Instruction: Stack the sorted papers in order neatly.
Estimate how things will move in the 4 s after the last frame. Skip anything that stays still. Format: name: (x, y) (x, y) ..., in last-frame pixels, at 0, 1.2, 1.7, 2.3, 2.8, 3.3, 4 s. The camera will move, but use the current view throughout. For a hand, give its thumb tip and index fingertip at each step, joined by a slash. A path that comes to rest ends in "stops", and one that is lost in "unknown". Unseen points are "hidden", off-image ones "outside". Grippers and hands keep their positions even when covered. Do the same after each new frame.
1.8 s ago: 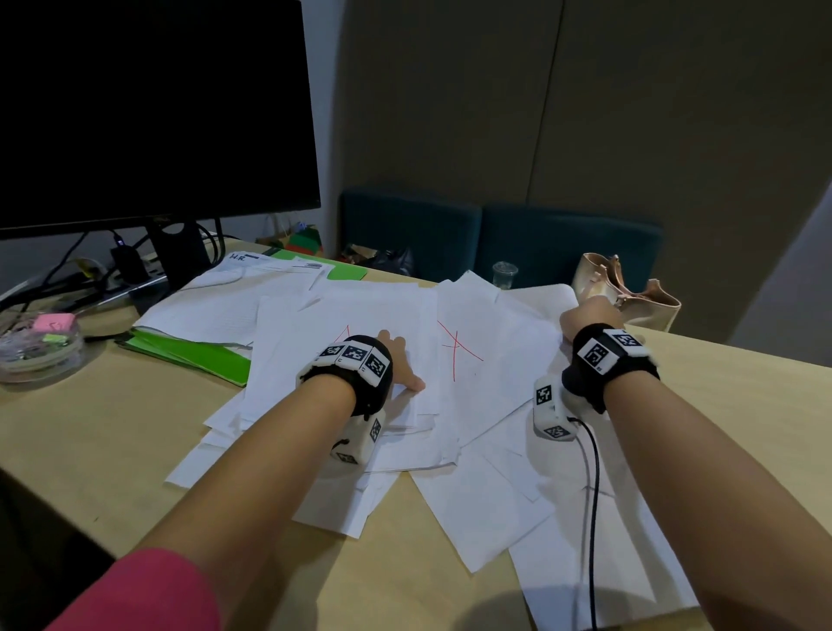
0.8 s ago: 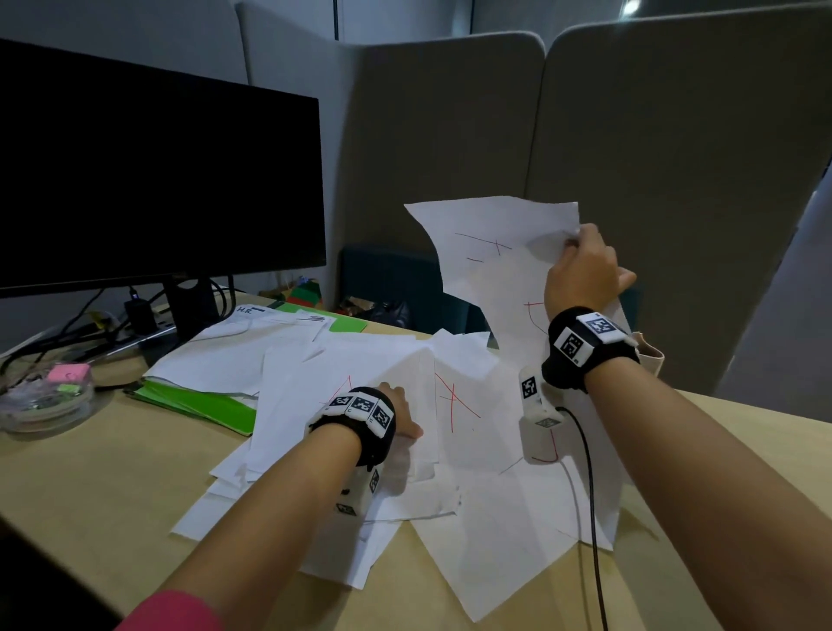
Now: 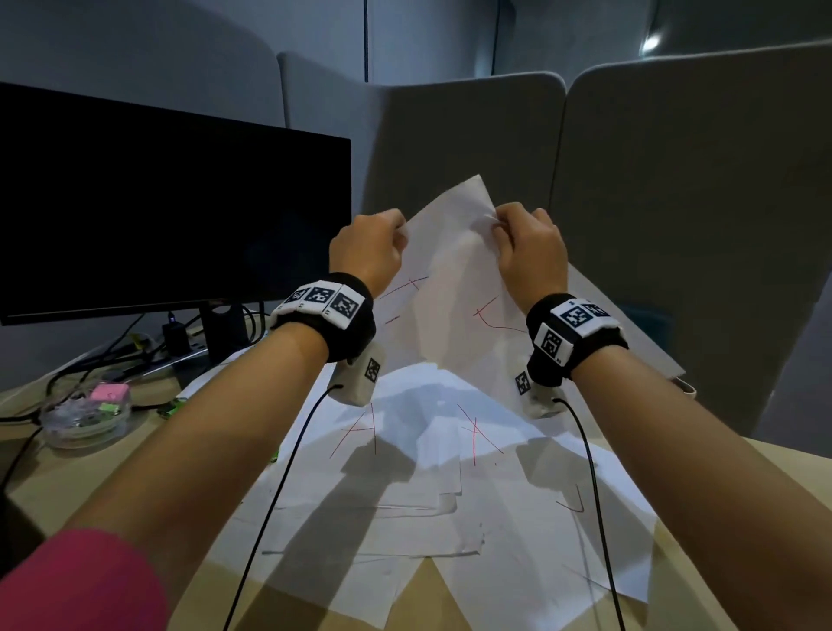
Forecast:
white sheet with red letter H: (413, 289) (386, 432) (378, 442) stops
white sheet with red letter S: (514, 323) hidden (424, 392) (478, 458) (470, 489) (503, 494) (599, 525)
left hand: (390, 229)/(398, 233) (320, 395)/(296, 393) (339, 390)/(326, 400) (313, 408)/(310, 407) (338, 422)/(321, 402) (334, 450)/(320, 429) (331, 442)/(319, 430)

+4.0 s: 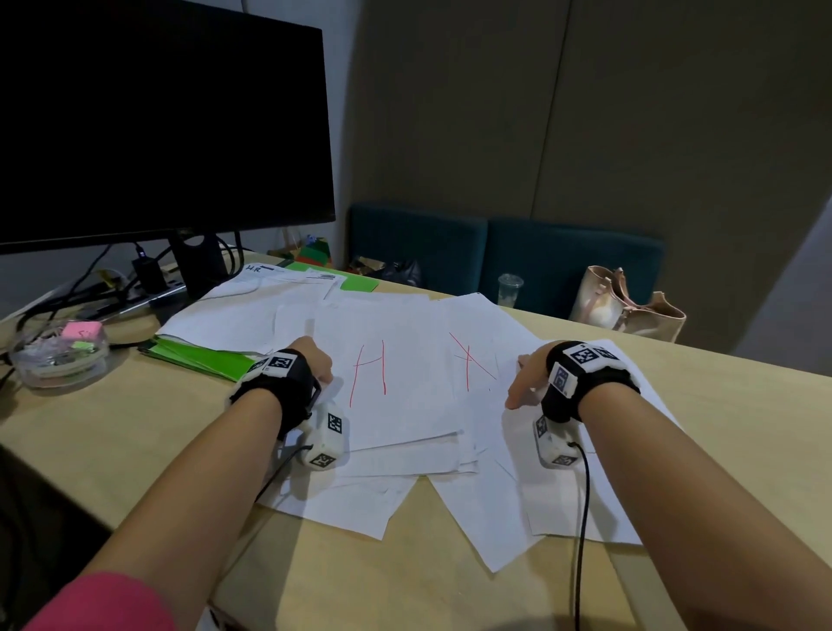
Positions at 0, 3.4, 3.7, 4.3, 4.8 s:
white sheet with red letter H: (372, 372) (492, 309) (460, 311) (460, 301) (456, 308)
white sheet with red letter S: (591, 440) (612, 411) stops
paper stack with red letter A on top: (377, 449) (371, 375) (393, 356) (387, 351) (408, 334)
left hand: (324, 373)/(310, 361) (318, 242)/(331, 219) (368, 279)/(368, 280) (445, 381)/(423, 376) (386, 323)/(377, 325)
right hand: (505, 409)/(519, 390) (522, 328)/(524, 331) (500, 329)/(496, 333) (503, 328)/(487, 322) (498, 334)/(490, 332)

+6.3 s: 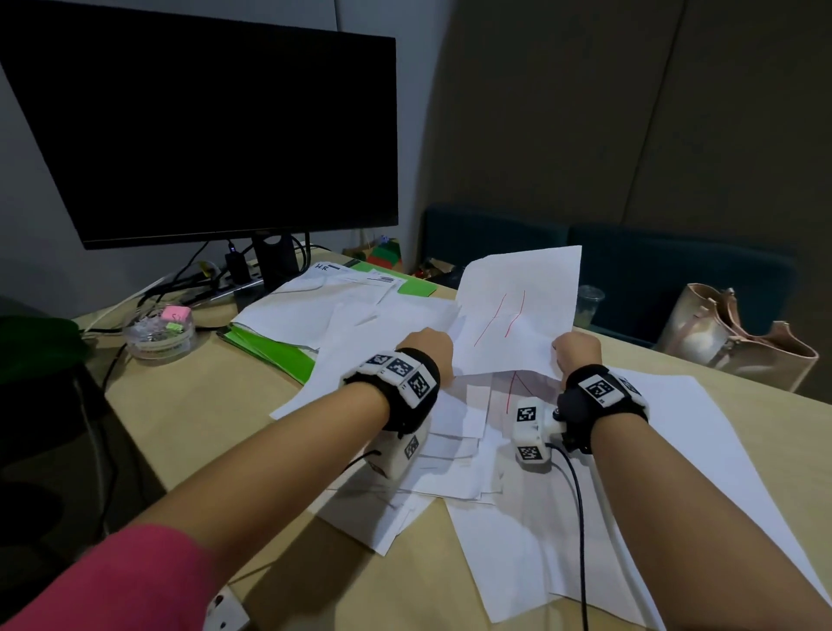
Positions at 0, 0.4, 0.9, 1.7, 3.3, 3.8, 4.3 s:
white sheet with red letter H: (515, 312) (552, 316) (559, 339) (554, 343) hidden hidden hidden
paper stack with red letter A on top: (390, 384) (407, 374) (389, 383) (423, 389) (419, 374) (421, 378) (465, 329)
left hand: (448, 375)/(435, 370) (397, 297)/(405, 291) (499, 408)/(456, 396) (429, 333)/(422, 331) (388, 358)/(358, 345) (355, 387)/(339, 376) (397, 334)/(373, 349)
right hand: (559, 339)/(557, 336) (572, 358)/(573, 369) (569, 363)/(568, 357) (575, 358)/(577, 345) (490, 350)/(502, 355) (480, 366)/(485, 357) (529, 318)/(527, 317)

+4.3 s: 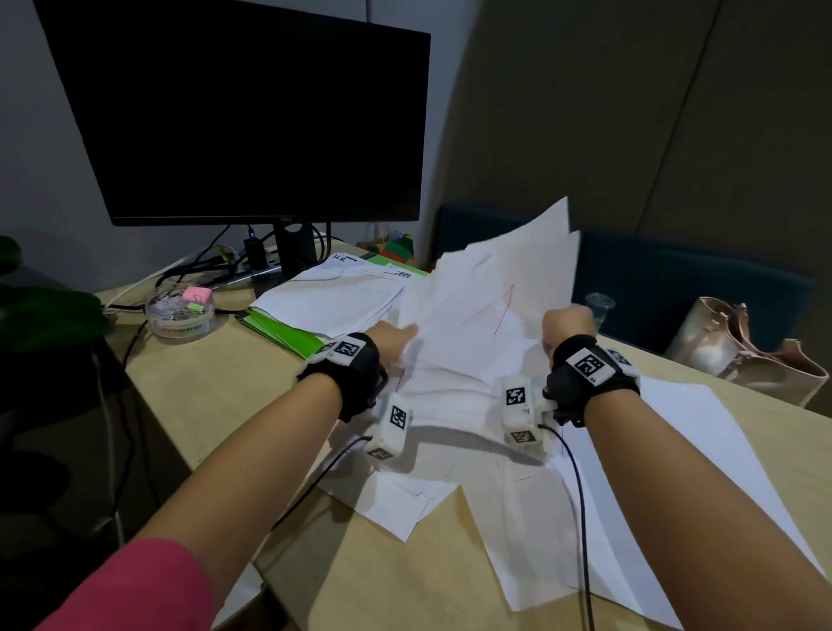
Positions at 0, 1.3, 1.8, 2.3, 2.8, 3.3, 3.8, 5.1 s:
paper stack with red letter A on top: (484, 325) (460, 226) (345, 200) (329, 203) (350, 217) (354, 284) (367, 386) (351, 376)
loose white sheets with red marks: hidden (388, 465) (377, 433) (433, 450) (441, 467) (486, 530) stops
left hand: (418, 326)/(392, 340) (408, 256)/(401, 241) (294, 217)/(284, 204) (283, 224)/(274, 218) (297, 231)/(292, 217) (304, 301)/(298, 287) (333, 361)/(305, 324) (299, 311)/(318, 298)
right hand: (548, 319)/(545, 318) (525, 258)/(524, 232) (404, 422)/(411, 364) (476, 447)/(461, 382) (410, 403)/(416, 364) (460, 346)/(458, 352) (442, 391)/(447, 385) (450, 389)/(443, 369)

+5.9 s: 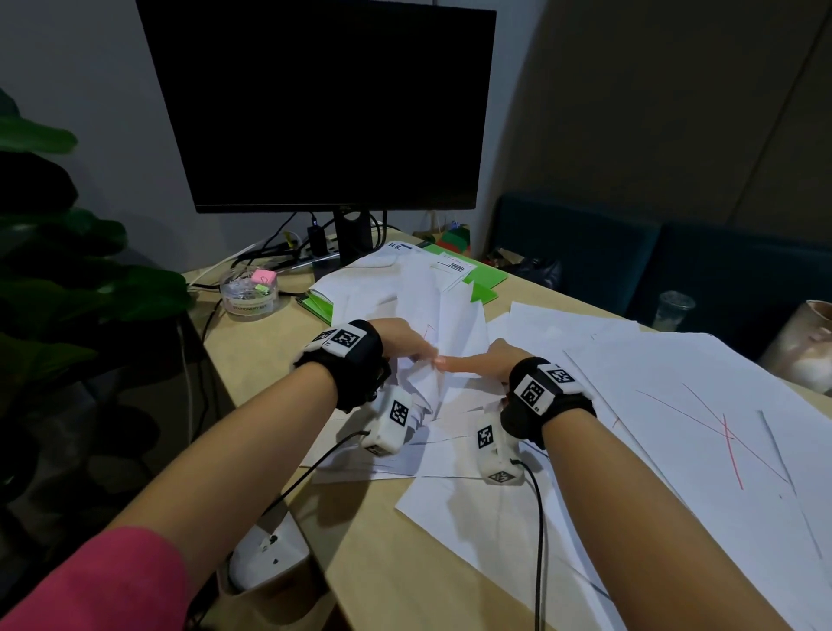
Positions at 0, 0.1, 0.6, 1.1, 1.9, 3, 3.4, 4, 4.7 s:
paper stack with red letter A on top: (410, 371) (410, 371) (388, 356) (402, 361) (397, 360) (398, 368) stops
white sheet with red letter K: (715, 436) (715, 436) (715, 436) (715, 436) (715, 436) (715, 436) (715, 436) (693, 428) (564, 340)
left hand: (441, 354)/(420, 366) (419, 367)/(407, 375) (333, 284)/(323, 294) (378, 321)/(387, 303) (371, 325)/(356, 325) (422, 353)/(411, 359) (405, 365)/(396, 364) (412, 364)/(392, 374) (406, 370)/(400, 368)
right hand: (441, 358)/(491, 353) (441, 358)/(490, 352) (472, 379)/(498, 376) (498, 341)/(500, 348) (477, 391)/(496, 392) (432, 361)/(434, 375) (560, 414)/(584, 400) (558, 403)/(591, 403) (556, 307)/(557, 306)

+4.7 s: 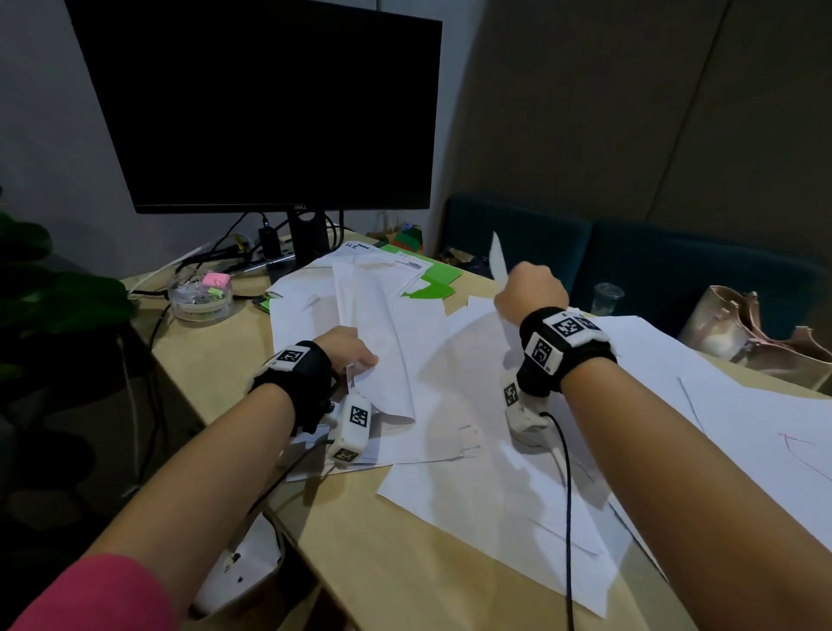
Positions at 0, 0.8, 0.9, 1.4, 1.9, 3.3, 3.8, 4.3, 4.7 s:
paper stack with red letter A on top: (370, 364) (339, 348) (339, 350) (337, 345) (330, 344) (370, 373) (369, 365) stops
white sheet with red letter K: (520, 325) (443, 326) (470, 336) (481, 314) (421, 346) (425, 367) hidden hidden hidden
white sheet with red letter T: (643, 377) (643, 377) (643, 377) (643, 377) (643, 377) (643, 377) (618, 391) (584, 366) (530, 355)
left hand: (374, 364)/(368, 363) (303, 302)/(317, 254) (302, 296)/(317, 252) (292, 288)/(314, 245) (303, 283)/(320, 242) (368, 352)/(393, 324) (415, 360)/(412, 357) stops
right hand: (512, 296)/(512, 295) (498, 310)/(493, 327) (509, 332)/(508, 325) (529, 298)/(525, 280) (486, 331)/(469, 313) (462, 360)/(457, 359) (510, 390)/(523, 388) (508, 388)/(535, 388) (530, 350)/(541, 346)

